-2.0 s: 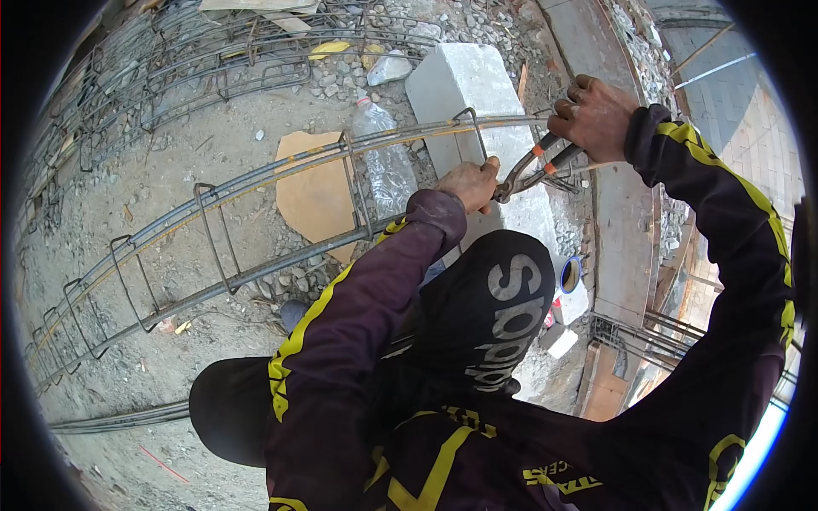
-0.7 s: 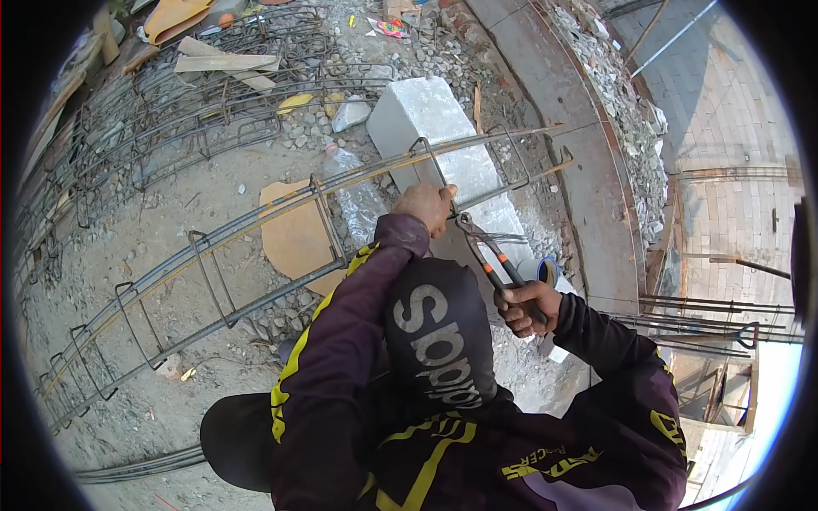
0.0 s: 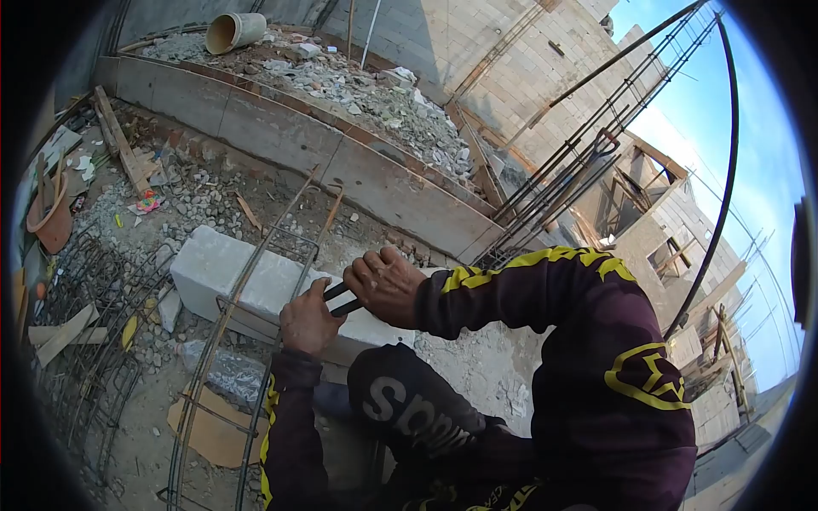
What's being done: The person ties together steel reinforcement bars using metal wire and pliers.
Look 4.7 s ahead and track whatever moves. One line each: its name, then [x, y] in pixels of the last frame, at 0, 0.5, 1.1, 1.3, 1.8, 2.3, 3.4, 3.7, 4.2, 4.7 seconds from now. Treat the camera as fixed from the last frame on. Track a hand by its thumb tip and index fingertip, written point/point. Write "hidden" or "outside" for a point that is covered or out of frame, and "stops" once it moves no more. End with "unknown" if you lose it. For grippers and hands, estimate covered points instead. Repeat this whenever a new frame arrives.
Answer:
pliers with black and orange handles: [337, 300] [324, 313] [320, 312] [323, 314] [333, 284] [221, 297] [333, 303] [331, 301] [336, 291] [336, 291]
short piece of tie wire: hidden hidden hidden hidden hidden hidden [217, 289] [235, 286] [257, 279] [269, 171]
left hand: [345, 316]/[329, 283] [355, 308]/[336, 297] [351, 310]/[335, 287] [355, 314]/[342, 293] [177, 289]/[156, 249] [133, 312]/[138, 270] [204, 283]/[207, 278] [231, 286]/[230, 283] [250, 281]/[246, 280] [195, 263]/[182, 255]
right hand: [369, 295]/[367, 277] [375, 332]/[386, 323] [379, 315]/[381, 311] [372, 319]/[377, 310] [362, 299]/[378, 313] [265, 339]/[263, 356] [335, 335]/[342, 318] [342, 333]/[348, 292] [312, 280]/[297, 263] [291, 140]/[280, 144]

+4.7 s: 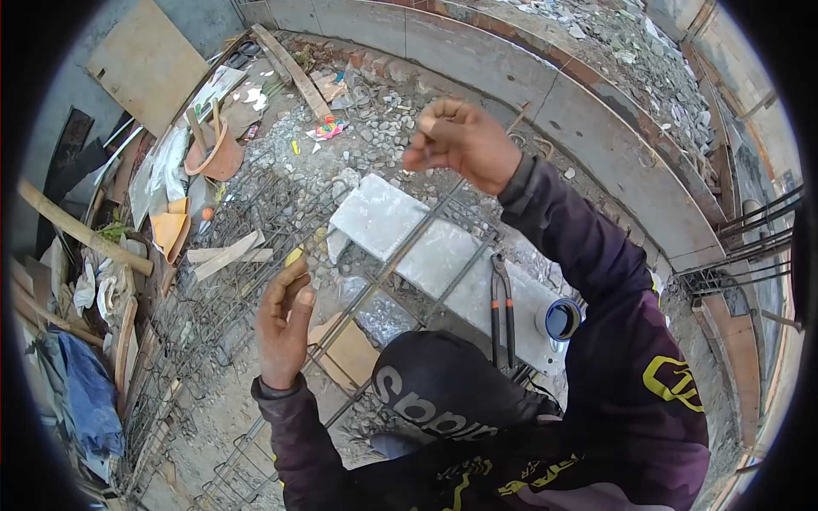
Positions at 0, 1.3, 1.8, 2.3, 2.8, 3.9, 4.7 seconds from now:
long rebar cage with stirrups: [335, 377] [335, 374] [388, 313] [390, 314] [392, 314] [334, 367] [395, 309]
left hand: [300, 296]/[294, 275] [301, 389]/[290, 362] [286, 388]/[285, 386] [279, 401]/[275, 396] [280, 407]/[272, 399] [352, 312]/[344, 304] [355, 301]/[354, 306]
right hand: [440, 119]/[428, 123] [529, 108]/[527, 107] [521, 116]/[520, 105] [517, 115]/[523, 120] [508, 126]/[513, 130] [506, 129]/[510, 133] [510, 121]/[515, 130]

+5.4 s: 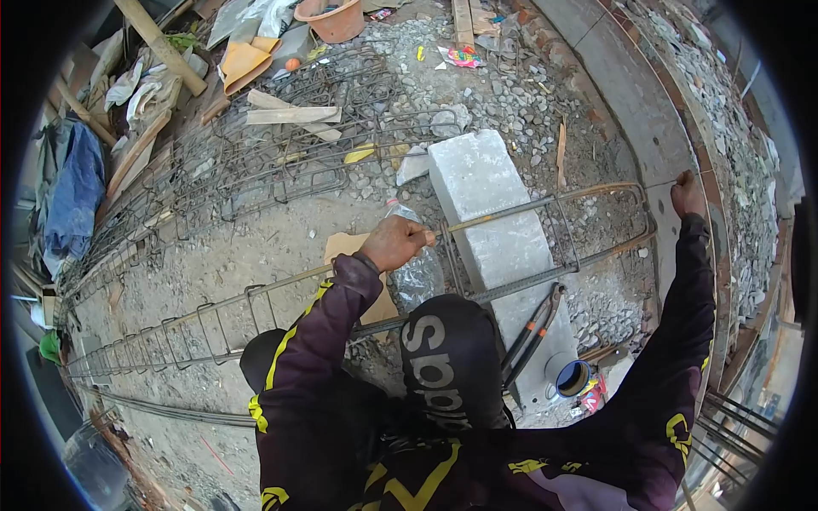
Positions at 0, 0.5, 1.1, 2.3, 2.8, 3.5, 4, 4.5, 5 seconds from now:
long rebar cage with stirrups: [371, 291] [349, 300] [339, 294] [355, 300] [357, 295] [344, 297] [367, 289] stops
short piece of tie wire: hidden hidden hidden [452, 233] [444, 232] stops
left hand: [430, 236]/[426, 246] [434, 235]/[421, 235] [423, 226]/[425, 233] [434, 228]/[435, 224] [426, 239]/[427, 228] [423, 233]/[426, 223] [425, 223]/[420, 231] [426, 237]/[424, 237] [429, 239]/[433, 238]
right hand: [675, 182]/[675, 176] [531, 246]/[505, 220] [450, 215]/[448, 211] [465, 249]/[464, 245] [561, 225]/[559, 222] [459, 267]/[473, 269] [438, 245]/[450, 236] [433, 238]/[439, 229] [440, 246]/[437, 238]

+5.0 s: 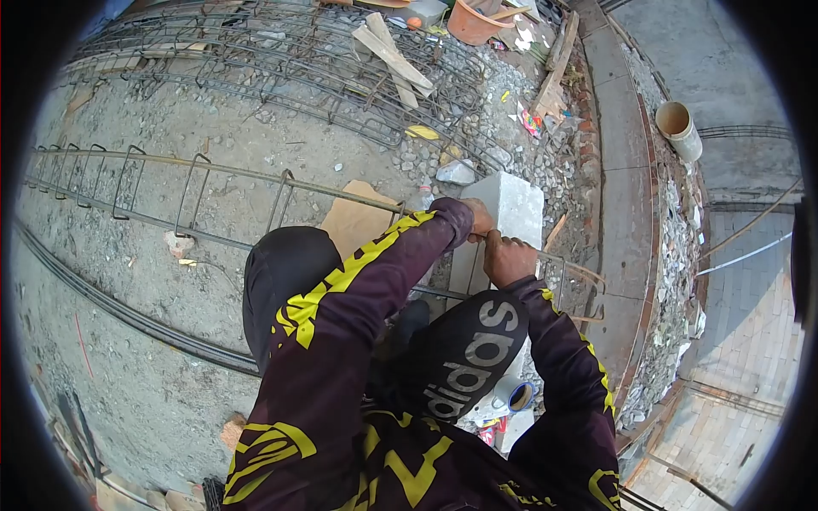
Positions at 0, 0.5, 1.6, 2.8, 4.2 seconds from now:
left hand: [477, 237]/[475, 239] [466, 235]/[472, 233] [478, 241]/[487, 233] [482, 234]/[486, 232] [505, 237]/[497, 230]
right hand: [493, 247]/[494, 240] [489, 254]/[491, 246] [500, 244]/[503, 240] [509, 242]/[502, 235] [514, 234]/[510, 229]

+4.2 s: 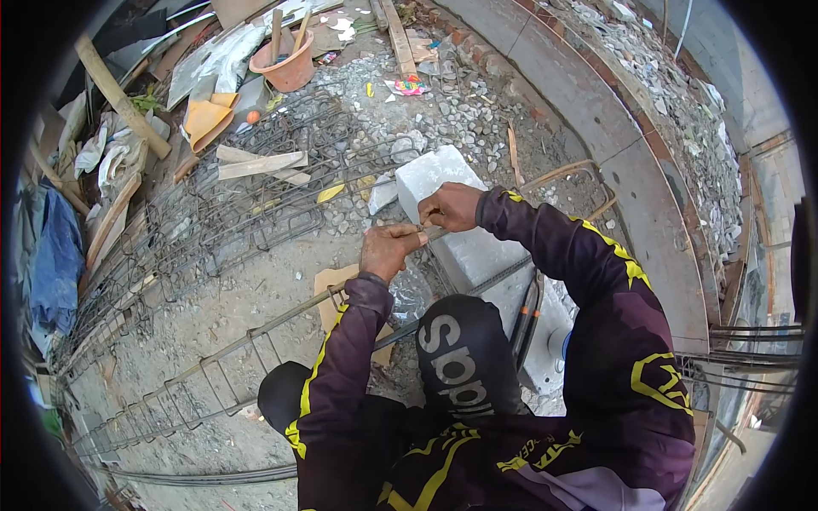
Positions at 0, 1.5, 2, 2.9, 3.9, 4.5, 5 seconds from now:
left hand: [424, 238]/[418, 234] [424, 235]/[418, 233] [424, 234]/[419, 232] [421, 244]/[416, 238] [410, 240]/[388, 216] [410, 240]/[390, 215] [416, 244]/[403, 222]
right hand: [435, 223]/[430, 221] [458, 254]/[449, 240] [456, 257]/[450, 251] [434, 217]/[429, 212] [414, 226]/[412, 221] [421, 223]/[428, 219] [416, 211]/[421, 198]

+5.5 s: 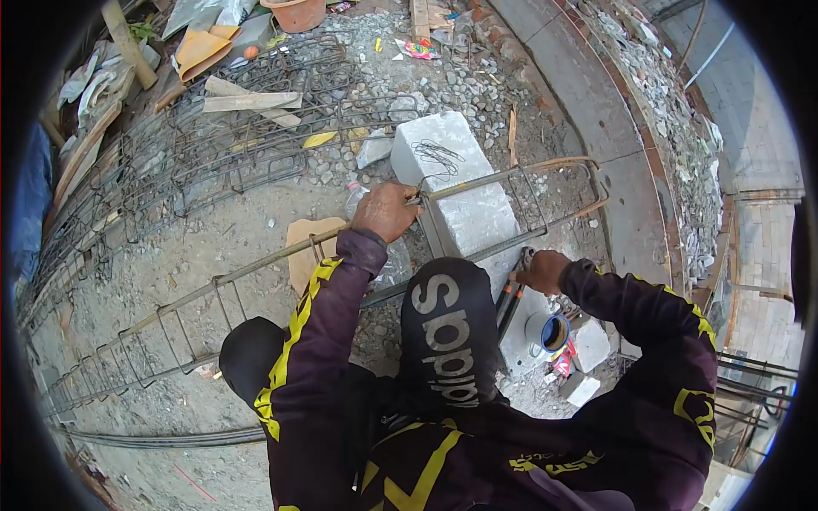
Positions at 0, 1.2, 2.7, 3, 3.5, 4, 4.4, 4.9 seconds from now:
pliers with black and orange handles: [513, 291] [539, 211] [568, 120] [453, 135] [425, 133] [408, 143] [395, 162] [387, 158]
right hand: [511, 275]/[538, 284] [547, 242]/[515, 239] [578, 128]/[566, 116] [476, 115]/[435, 121] [444, 103]/[397, 125] [412, 131]/[396, 139] [397, 154]/[380, 165] [387, 154]/[381, 159]

